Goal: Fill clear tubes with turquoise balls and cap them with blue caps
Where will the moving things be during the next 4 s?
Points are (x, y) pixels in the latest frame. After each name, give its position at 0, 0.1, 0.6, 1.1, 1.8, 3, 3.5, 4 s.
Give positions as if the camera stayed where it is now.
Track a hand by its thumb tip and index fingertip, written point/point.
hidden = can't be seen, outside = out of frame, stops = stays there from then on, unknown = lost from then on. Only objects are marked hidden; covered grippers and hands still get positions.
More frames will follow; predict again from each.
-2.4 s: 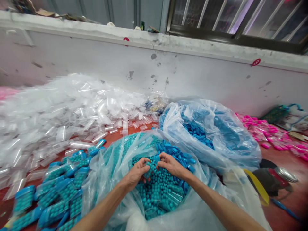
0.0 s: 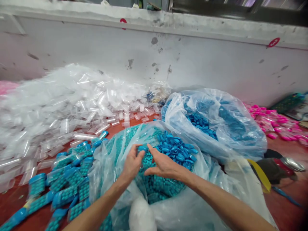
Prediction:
clear tube of turquoise balls: hidden (123, 155) (90, 172) stops
clear tube of turquoise balls: hidden (146, 167) (146, 167) (155, 160) (147, 159) (150, 160) (150, 163) (152, 162)
right hand: (147, 173)/(146, 150) (151, 175)/(149, 157) (159, 182)/(159, 179) (158, 157)/(158, 163) (161, 151)/(161, 151) (157, 158)/(154, 165) (158, 158)/(156, 156) (148, 178)/(150, 148)

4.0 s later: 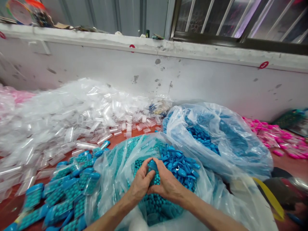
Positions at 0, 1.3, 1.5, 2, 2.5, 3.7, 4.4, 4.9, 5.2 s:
clear tube of turquoise balls: (154, 175) (135, 177) (138, 181) (83, 182) stops
blue cap: (153, 165) (134, 167) (135, 171) (88, 173) stops
blue cap: hidden hidden hidden hidden hidden (158, 167) (151, 171) (153, 171) (153, 174)
left hand: (155, 171)/(153, 159) (140, 171)/(137, 161) (140, 170)/(139, 166) (80, 176)/(78, 168) (144, 182)/(150, 175) (157, 173)/(156, 169) (155, 171)/(154, 168) (155, 175)/(154, 166) (154, 176)/(155, 171)
right hand: (148, 194)/(151, 160) (133, 195)/(135, 160) (136, 192)/(135, 171) (152, 186)/(148, 176) (153, 183)/(153, 178) (161, 172)/(157, 169) (158, 175)/(154, 178) (157, 175)/(154, 177) (158, 178)/(155, 180)

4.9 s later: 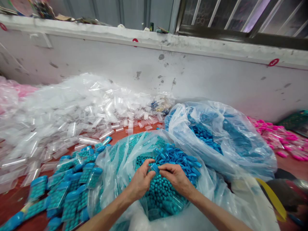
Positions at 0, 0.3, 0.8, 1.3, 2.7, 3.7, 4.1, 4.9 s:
clear tube of turquoise balls: (152, 175) (152, 177) (151, 171) (146, 175) (150, 175) (101, 169) (77, 184) (77, 184)
clear tube of turquoise balls: hidden hidden hidden hidden hidden (147, 163) (140, 163) (141, 159)
blue cap: (154, 167) (154, 170) (154, 163) (145, 164) (150, 167) (105, 159) (78, 176) (78, 176)
left hand: (156, 172)/(156, 163) (155, 173)/(156, 167) (154, 170)/(153, 160) (154, 168)/(151, 160) (153, 174)/(151, 162) (107, 161)/(104, 155) (117, 160)/(120, 155) (144, 159)/(143, 157)
right hand: (159, 172)/(155, 174) (159, 175)/(156, 177) (154, 170)/(153, 155) (141, 192)/(144, 158) (148, 192)/(151, 160) (150, 171)/(145, 164) (143, 170)/(141, 166) (145, 161)/(142, 163)

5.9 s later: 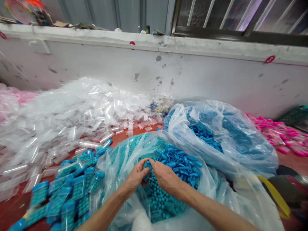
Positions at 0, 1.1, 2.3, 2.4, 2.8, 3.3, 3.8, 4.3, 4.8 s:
clear tube of turquoise balls: (147, 171) (151, 177) (152, 179) (152, 179) (152, 169) (156, 168) (161, 177) (90, 175) (94, 189)
clear tube of turquoise balls: hidden hidden hidden hidden hidden hidden hidden (182, 192) (170, 171)
blue cap: (148, 164) (154, 171) (154, 170) (153, 171) (153, 162) (155, 159) (160, 168) (132, 174) (97, 181)
left hand: (152, 167)/(151, 162) (156, 173)/(156, 167) (159, 174)/(157, 166) (160, 173)/(158, 168) (158, 166)/(156, 161) (163, 161)/(159, 152) (168, 168)/(165, 166) (105, 165)/(103, 157) (173, 181)/(176, 172)
right hand: (156, 170)/(149, 161) (161, 172)/(155, 170) (161, 172)/(154, 171) (161, 175)/(153, 173) (161, 168)/(160, 162) (152, 182)/(156, 153) (157, 188)/(160, 166) (189, 193)/(184, 192) (176, 174)/(171, 171)

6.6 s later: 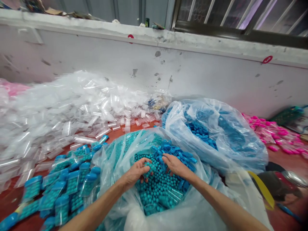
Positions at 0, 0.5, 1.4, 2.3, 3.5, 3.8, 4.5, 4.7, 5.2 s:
clear tube of turquoise balls: (148, 169) (143, 166) (148, 167) (150, 171) (149, 173) (150, 175) (151, 177) (151, 175) (150, 178)
blue cap: hidden hidden (150, 160) (158, 159) (156, 162) (153, 165) (152, 168) (152, 166) (152, 169)
left hand: (151, 166)/(151, 163) (142, 159)/(147, 159) (150, 166)/(153, 160) (141, 155)/(156, 158) (144, 160)/(154, 160) (152, 169)/(154, 163) (157, 169)/(155, 164) (156, 170)/(155, 162) (154, 173)/(154, 167)
right hand: (163, 158)/(160, 158) (159, 164)/(159, 166) (154, 161)/(149, 162) (161, 161)/(157, 159) (160, 165)/(158, 160) (158, 170)/(151, 165) (160, 171)/(152, 167) (159, 168)/(153, 168) (158, 173)/(155, 178)

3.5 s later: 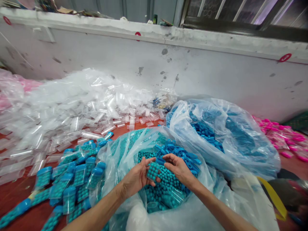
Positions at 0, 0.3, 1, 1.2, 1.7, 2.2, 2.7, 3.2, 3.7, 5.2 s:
clear tube of turquoise balls: (153, 171) (154, 173) (154, 175) (155, 174) (154, 176) (155, 174) (158, 174) (161, 172) (107, 171) hidden
blue cap: (160, 161) (157, 164) (156, 166) (156, 165) (156, 168) (158, 169) (159, 167) (160, 162) (111, 163) hidden
left hand: (148, 158)/(158, 159) (156, 168)/(158, 162) (161, 167)/(159, 163) (160, 168)/(159, 161) (158, 172)/(158, 165) (157, 171)/(158, 162) (161, 171)/(159, 159) (168, 164)/(163, 162) (113, 166)/(113, 159) (171, 191)/(177, 193)
right hand: (164, 164)/(162, 159) (162, 168)/(155, 164) (164, 170)/(156, 165) (163, 167)/(157, 166) (162, 172)/(159, 176) (160, 164)/(164, 158) (158, 178)/(155, 167) (155, 183)/(158, 162) (178, 185)/(173, 182) (187, 200)/(180, 196)

